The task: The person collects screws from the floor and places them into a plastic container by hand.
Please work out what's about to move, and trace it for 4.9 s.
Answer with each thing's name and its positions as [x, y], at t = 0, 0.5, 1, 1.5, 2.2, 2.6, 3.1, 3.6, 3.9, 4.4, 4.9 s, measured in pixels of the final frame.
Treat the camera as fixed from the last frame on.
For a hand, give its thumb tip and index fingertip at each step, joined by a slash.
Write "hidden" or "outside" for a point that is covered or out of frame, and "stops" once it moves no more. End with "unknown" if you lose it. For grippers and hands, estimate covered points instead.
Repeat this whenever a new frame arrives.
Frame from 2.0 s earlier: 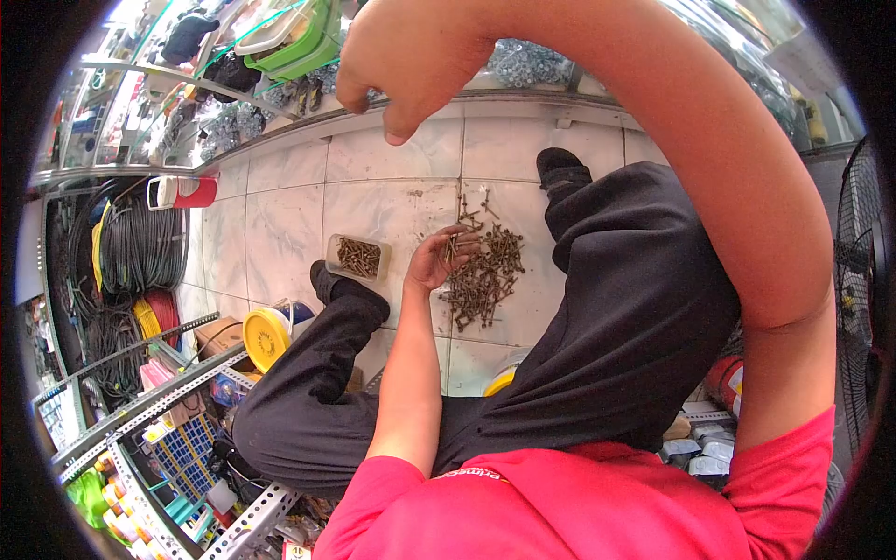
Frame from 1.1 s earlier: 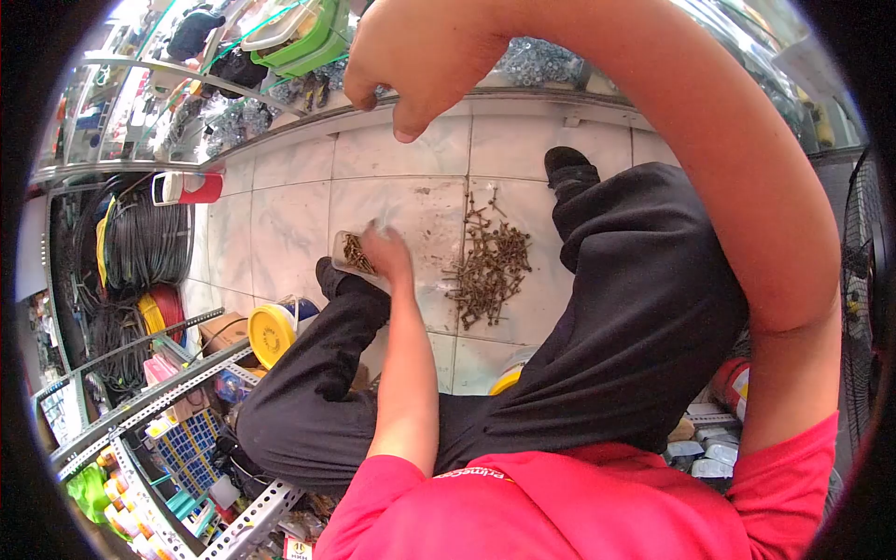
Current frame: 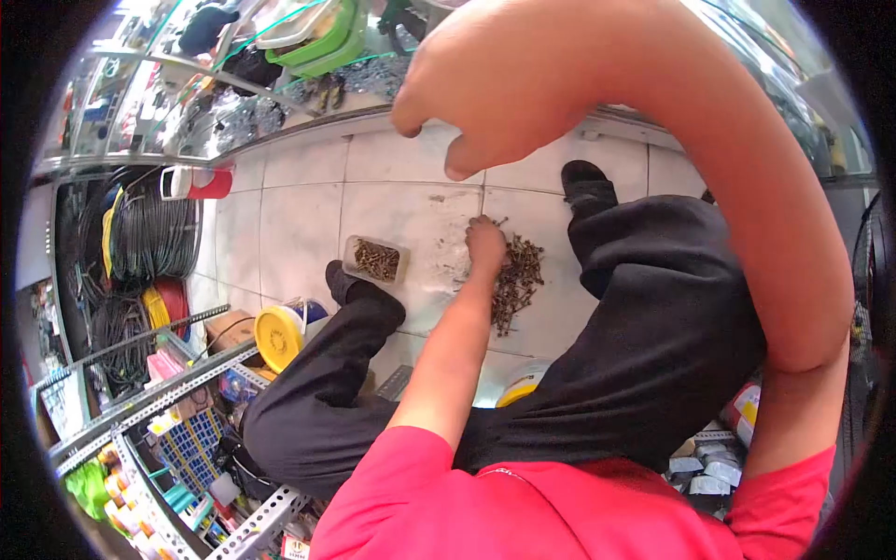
handful of rusty screws: [486, 221] [460, 227] [474, 242] [483, 239] [475, 235] [469, 234] [473, 232] [363, 248] hidden hidden hidden
left hand: [493, 230]/[483, 223] [463, 232]/[463, 223] [466, 234]/[477, 228] [480, 242]/[489, 221] [467, 229]/[472, 214] [464, 232]/[463, 214] [464, 225]/[469, 218] [367, 240]/[363, 237] [443, 237]/[435, 225] [486, 259]/[482, 245] [468, 256]/[476, 250]
right hand: [512, 121]/[522, 121] [461, 139]/[468, 119] [459, 146]/[468, 113] [464, 151]/[468, 115] [465, 151]/[466, 113] [469, 140]/[465, 110] [488, 132]/[482, 108] [483, 142]/[483, 109] [481, 138]/[478, 111] [483, 134]/[481, 105] [489, 137]/[483, 103]

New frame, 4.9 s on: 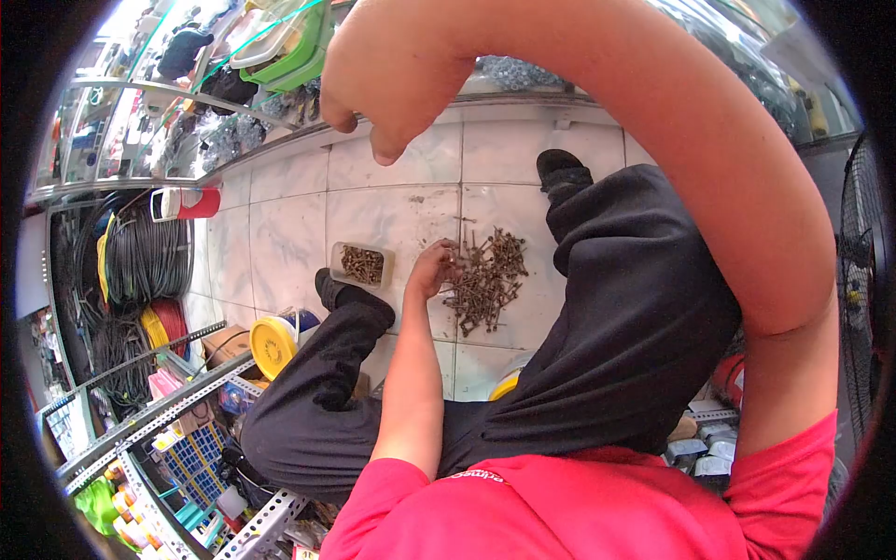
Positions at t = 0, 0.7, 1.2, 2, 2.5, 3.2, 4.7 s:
handful of rusty screws: [452, 260] [435, 249] [445, 255] [461, 223] [448, 248] [362, 252] hidden
left hand: [449, 253]/[456, 247] [435, 242]/[439, 239] [454, 259]/[447, 255] [468, 217]/[457, 228] [455, 246]/[451, 250] [375, 241]/[372, 250] [450, 274]/[451, 266]
right hand: [413, 124]/[416, 96] [417, 125]/[414, 95] [420, 117]/[422, 101] [416, 148]/[386, 105] [398, 153]/[359, 107] [421, 105]/[417, 98] [390, 146]/[378, 101]

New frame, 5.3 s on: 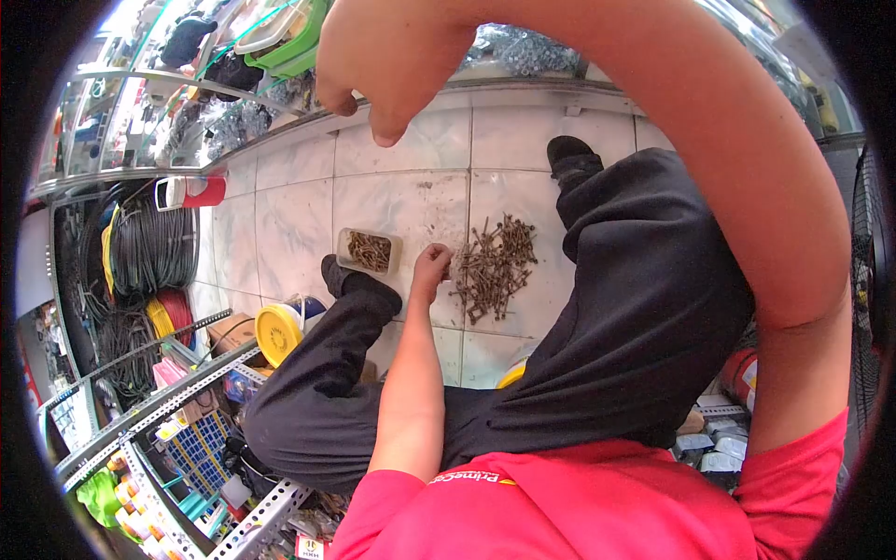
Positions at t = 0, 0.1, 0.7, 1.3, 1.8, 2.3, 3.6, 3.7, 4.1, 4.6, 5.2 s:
handful of rusty screws: [444, 258] [452, 259] [446, 270] [367, 255] hidden hidden hidden hidden hidden hidden hidden
handful of rusty screws: hidden hidden hidden hidden hidden [449, 289] [455, 270] [449, 266] [357, 248] hidden hidden
left hand: [450, 253]/[452, 250] [461, 263]/[458, 258] [450, 275]/[448, 268] [377, 260]/[369, 246] [434, 269]/[433, 260] [456, 290]/[445, 284] [450, 262]/[455, 255] [441, 255]/[446, 251] [363, 242]/[349, 240] [481, 287]/[487, 266] [486, 280]/[486, 261]
right hand: [404, 121]/[393, 84] [406, 114]/[393, 83] [405, 114]/[400, 82] [414, 106]/[412, 79] [412, 106]/[409, 74] [407, 118]/[391, 80] [400, 126]/[393, 78] [399, 126]/[392, 81] [399, 129]/[401, 85] stops

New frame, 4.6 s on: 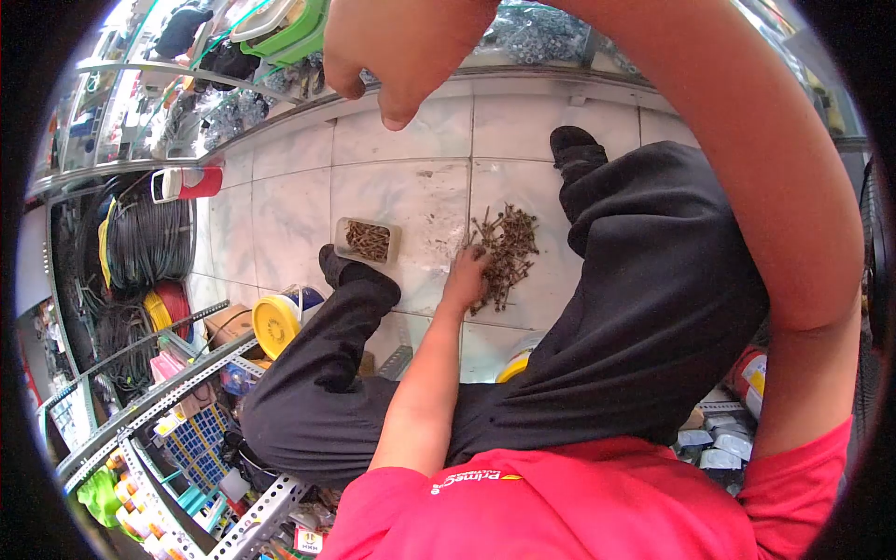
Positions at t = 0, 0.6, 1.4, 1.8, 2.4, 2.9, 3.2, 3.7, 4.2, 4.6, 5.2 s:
handful of rusty screws: hidden [482, 261] [466, 250] [453, 247] [441, 233] [466, 248] [466, 252] [385, 244] [365, 241] hidden hidden
left hand: [481, 277]/[488, 257] [487, 270]/[487, 251] [468, 239]/[471, 233] [442, 238]/[447, 232] [432, 223]/[443, 215] [469, 255]/[466, 241] [469, 260]/[467, 247] [399, 236]/[391, 238] [376, 235]/[363, 235] [496, 272]/[475, 252] [480, 258]/[479, 254]

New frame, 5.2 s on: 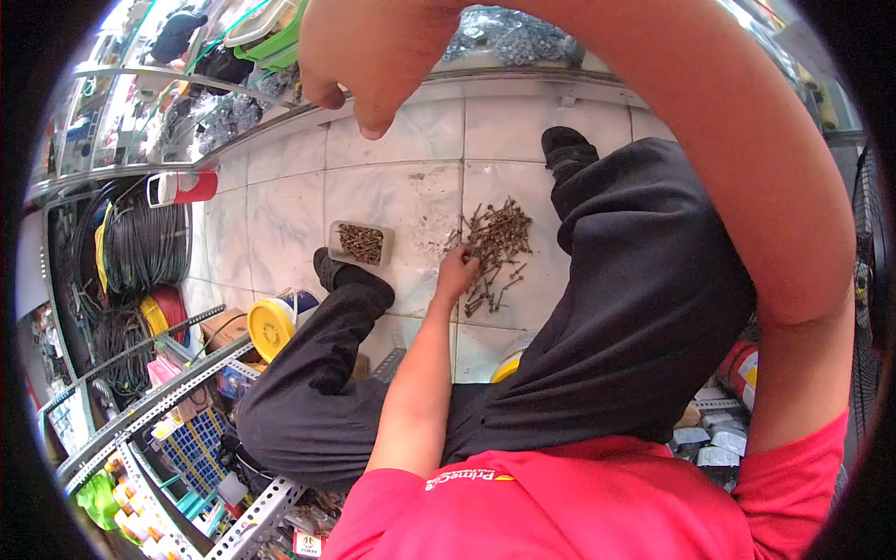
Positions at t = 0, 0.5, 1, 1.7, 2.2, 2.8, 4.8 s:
handful of rusty screws: [468, 256] [469, 262] [466, 252] [336, 253] hidden hidden hidden
left hand: [472, 259]/[471, 255] [465, 249]/[475, 241] [457, 238]/[476, 233] [340, 249]/[332, 250] [473, 236]/[463, 219] [479, 244]/[474, 230] [451, 218]/[465, 205]
right hand: [389, 114]/[374, 71] [391, 107]/[374, 72] [382, 119]/[372, 74] [391, 108]/[398, 71] [389, 110]/[393, 73] [388, 111]/[381, 76] unknown

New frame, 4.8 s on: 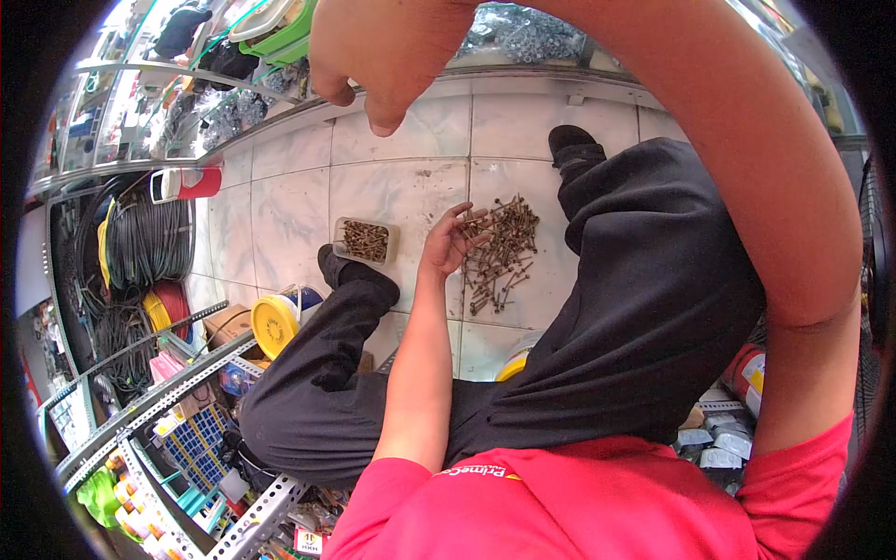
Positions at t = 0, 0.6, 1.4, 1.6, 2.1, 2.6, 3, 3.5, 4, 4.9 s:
handful of rusty screws: [466, 227] [467, 227] [466, 227] [465, 229] [347, 234] hidden hidden hidden hidden hidden
handful of rusty screws: hidden hidden hidden hidden hidden hidden hidden hidden [467, 246] [472, 269]
left hand: [458, 216]/[472, 204] [461, 219]/[472, 204] [465, 219]/[469, 205] [462, 216]/[468, 205] [355, 229]/[348, 225] [429, 218]/[426, 216] [457, 268]/[452, 244] [455, 262]/[449, 253] [472, 263]/[471, 247] [469, 254]/[478, 253]

